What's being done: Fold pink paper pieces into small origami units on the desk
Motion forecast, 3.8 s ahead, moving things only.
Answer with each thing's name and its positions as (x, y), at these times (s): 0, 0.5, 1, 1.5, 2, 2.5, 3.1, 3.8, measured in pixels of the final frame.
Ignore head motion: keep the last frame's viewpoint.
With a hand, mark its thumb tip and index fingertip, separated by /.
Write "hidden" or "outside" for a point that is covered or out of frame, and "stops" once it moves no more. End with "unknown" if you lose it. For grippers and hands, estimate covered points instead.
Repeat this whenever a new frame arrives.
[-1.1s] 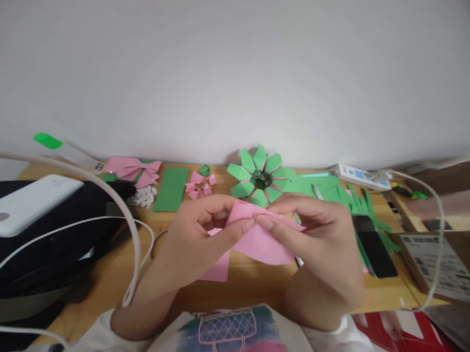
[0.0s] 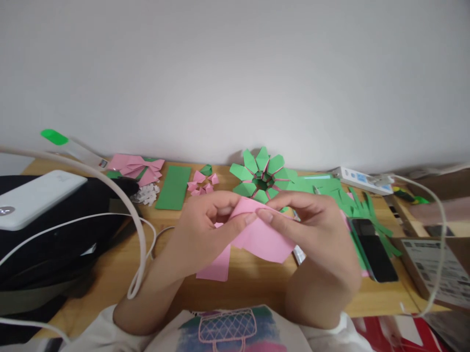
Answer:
pink origami paper piece: (261, 232) (261, 234) (261, 233) (257, 226) (259, 224) (254, 218) (250, 239) (252, 247)
left hand: (256, 214)/(255, 219) (258, 213)/(258, 220) (255, 213)/(255, 217) (248, 201)/(250, 209) (252, 205)/(253, 209) (237, 191)/(239, 201) (244, 204)/(250, 218) (251, 216)/(261, 230)
right hand: (258, 212)/(263, 220) (258, 213)/(259, 216) (257, 212)/(262, 220) (257, 209)/(261, 219) (260, 205)/(264, 215) (263, 203)/(265, 211) (258, 209)/(257, 210) (275, 219)/(276, 229)

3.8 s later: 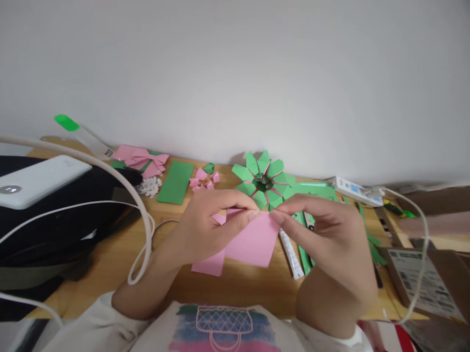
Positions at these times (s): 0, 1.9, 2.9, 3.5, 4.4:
pink origami paper piece: (252, 238) (259, 224) (274, 246) (274, 245) (267, 242)
right hand: (274, 214)/(275, 223) (277, 221)/(276, 209) (288, 243)/(292, 237) (286, 244)/(291, 244) (276, 236)/(276, 231)

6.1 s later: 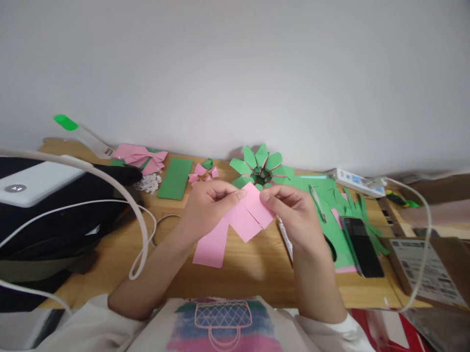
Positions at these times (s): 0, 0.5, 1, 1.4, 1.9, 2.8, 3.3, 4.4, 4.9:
pink origami paper piece: (250, 212) (250, 232) (259, 239) (250, 234) (250, 227) (252, 242) (248, 242) stops
left hand: (244, 193)/(240, 206) (249, 211)/(250, 216) (246, 205)/(240, 215) (241, 207)/(228, 224) (251, 212)/(247, 217) (246, 238)/(248, 233) (230, 258)/(240, 250) (235, 267)/(237, 249) (232, 262)/(234, 254)
right hand: (260, 195)/(261, 202) (257, 215)/(258, 225) (263, 217)/(267, 227) (276, 217)/(279, 226) (265, 223)/(268, 241) (256, 249)/(251, 250) (248, 245)/(247, 245) (246, 240)/(248, 244) (246, 238)/(248, 244)

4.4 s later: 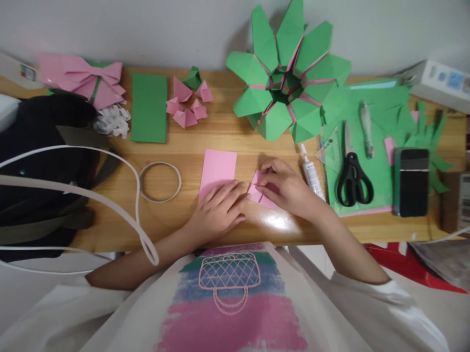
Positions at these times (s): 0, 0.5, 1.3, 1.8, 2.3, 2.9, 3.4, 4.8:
left hand: (245, 215)/(247, 197) (241, 210)/(243, 202) (245, 209)/(249, 195) (241, 208)/(248, 197) (239, 207)/(248, 197) (254, 212)/(255, 193) (240, 206)/(246, 197) (241, 203)/(248, 196)
right hand: (258, 187)/(260, 192) (257, 185)/(260, 192) (256, 186)/(260, 192) (256, 202)/(253, 194) (255, 212)/(258, 193) (255, 211)/(262, 191) (256, 209)/(265, 191) (271, 190)/(273, 194)

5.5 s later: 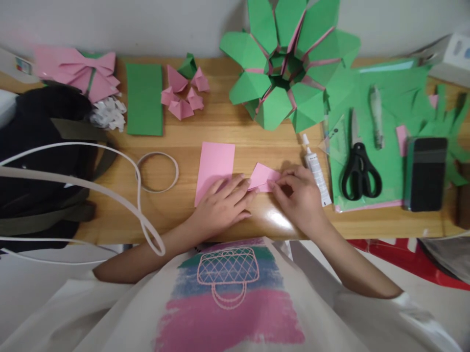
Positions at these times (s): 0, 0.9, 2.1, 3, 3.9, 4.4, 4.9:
left hand: (249, 212)/(255, 189) (251, 212)/(254, 190) (244, 207)/(249, 192) (238, 202)/(245, 193) (249, 217)/(249, 188) (246, 196)/(250, 185) (253, 181)/(251, 183)
right hand: (272, 181)/(275, 190) (250, 217)/(255, 190) (250, 213)/(258, 191) (265, 211)/(276, 190) (267, 211)/(276, 188) (270, 183)/(280, 180) (278, 182)/(286, 162)

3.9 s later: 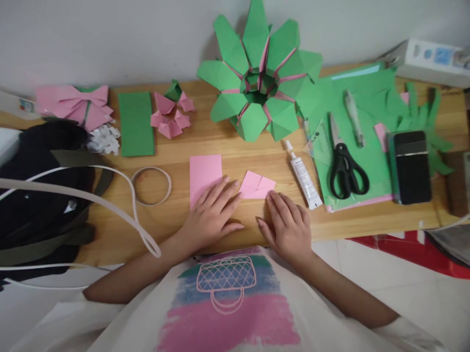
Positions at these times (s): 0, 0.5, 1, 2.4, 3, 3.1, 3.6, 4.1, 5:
pink origami paper piece: (256, 186) (258, 188) (251, 183) (247, 194) (256, 194) (255, 193) (253, 191) stops
left hand: (244, 225)/(242, 196) (239, 204)/(242, 193) (239, 192)/(239, 193) (233, 191)/(233, 184) (245, 225)/(247, 196) (244, 226)/(245, 198) (236, 221)/(245, 200) (230, 219)/(239, 206) (238, 220)/(243, 199)
right hand: (260, 218)/(266, 195) (261, 190)/(270, 187) (261, 191)/(267, 171) (268, 201)/(256, 197) (266, 202)/(260, 198) (265, 202)/(260, 198) (263, 194)/(260, 195) (263, 191)/(260, 194) (260, 189)/(262, 194)

